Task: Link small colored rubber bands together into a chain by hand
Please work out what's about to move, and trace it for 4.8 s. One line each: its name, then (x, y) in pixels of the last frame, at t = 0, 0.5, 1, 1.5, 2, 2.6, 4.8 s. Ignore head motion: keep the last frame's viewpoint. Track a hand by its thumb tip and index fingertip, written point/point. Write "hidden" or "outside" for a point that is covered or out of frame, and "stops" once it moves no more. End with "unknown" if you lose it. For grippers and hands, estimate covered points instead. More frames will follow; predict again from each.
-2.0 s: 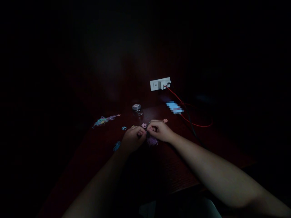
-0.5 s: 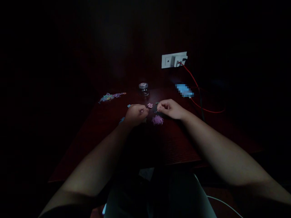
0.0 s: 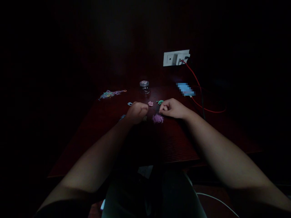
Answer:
green rubber band: (160, 111) (161, 104) (159, 106) (161, 102) stops
left hand: (148, 109)/(143, 115) (148, 109)/(143, 116) (149, 110)/(144, 117) (148, 119)/(149, 121) (150, 119)/(151, 121) (114, 101)/(115, 100) (117, 97)/(120, 101)
right hand: (159, 113)/(161, 114) (161, 105)/(161, 111) (158, 109)/(159, 111) (159, 103)/(163, 110) (159, 103)/(161, 109) (160, 105)/(162, 110) (161, 105)/(160, 106)

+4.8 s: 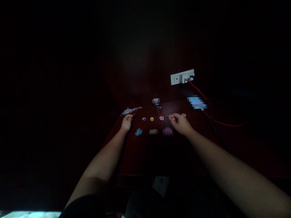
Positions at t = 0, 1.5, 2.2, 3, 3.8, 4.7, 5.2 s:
short purple and green rubber band chain: (134, 115) (164, 121) stops
left hand: (134, 115)/(136, 117) (161, 121)/(162, 122) stops
right hand: (170, 120)/(170, 121) (165, 123)/(165, 122) stops

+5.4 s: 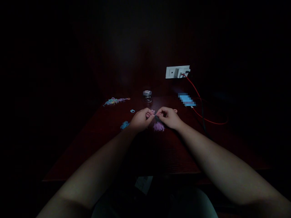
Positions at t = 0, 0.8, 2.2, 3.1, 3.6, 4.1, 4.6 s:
short purple and green rubber band chain: (155, 115) (155, 115) (155, 116) (155, 117) (155, 116) (160, 110) (159, 111)
left hand: (153, 116)/(153, 115) (153, 117)/(153, 117) (153, 117)/(152, 118) (153, 117)/(152, 119) (154, 117)/(153, 118) (155, 120)/(155, 121) (156, 122)/(157, 123)
right hand: (157, 116)/(157, 116) (157, 116)/(157, 116) (159, 117)/(157, 116) (156, 117)/(156, 118) (158, 114)/(158, 116) (163, 109)/(163, 110) (162, 110)/(162, 111)

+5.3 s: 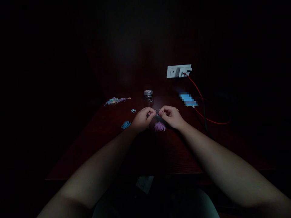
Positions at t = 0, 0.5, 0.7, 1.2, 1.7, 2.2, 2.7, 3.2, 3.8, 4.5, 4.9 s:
left hand: (155, 114)/(155, 114) (155, 113)/(155, 113) (154, 113)/(155, 113) (155, 115)/(155, 114) (154, 114)/(154, 114) (154, 114)/(154, 114) (154, 114)/(154, 115) (157, 119)/(158, 121) (157, 121)/(159, 121) (154, 115)/(156, 115) (114, 107)/(115, 106)
right hand: (160, 114)/(160, 116) (158, 115)/(158, 115) (159, 113)/(159, 114) (157, 115)/(157, 115) (159, 114)/(158, 115) (158, 115)/(158, 116) (159, 113)/(159, 115) (162, 108)/(160, 111) (163, 107)/(160, 111) (161, 108)/(159, 116) (159, 109)/(157, 117)

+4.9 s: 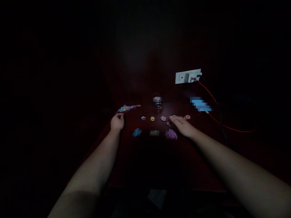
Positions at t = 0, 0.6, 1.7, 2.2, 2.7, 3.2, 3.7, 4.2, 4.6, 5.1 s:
short pink and blue rubber band chain: hidden hidden hidden (161, 110) (166, 120) stops
left hand: (125, 115)/(126, 114) (134, 110)/(136, 108) unknown
right hand: (170, 117)/(168, 125) (170, 115)/(168, 124) (168, 117)/(168, 124) (167, 120)/(167, 118) (168, 122)/(167, 120) (167, 122)/(167, 123) (167, 121)/(168, 123) (168, 121)/(168, 122) (168, 122)/(168, 119) (168, 120)/(167, 120)

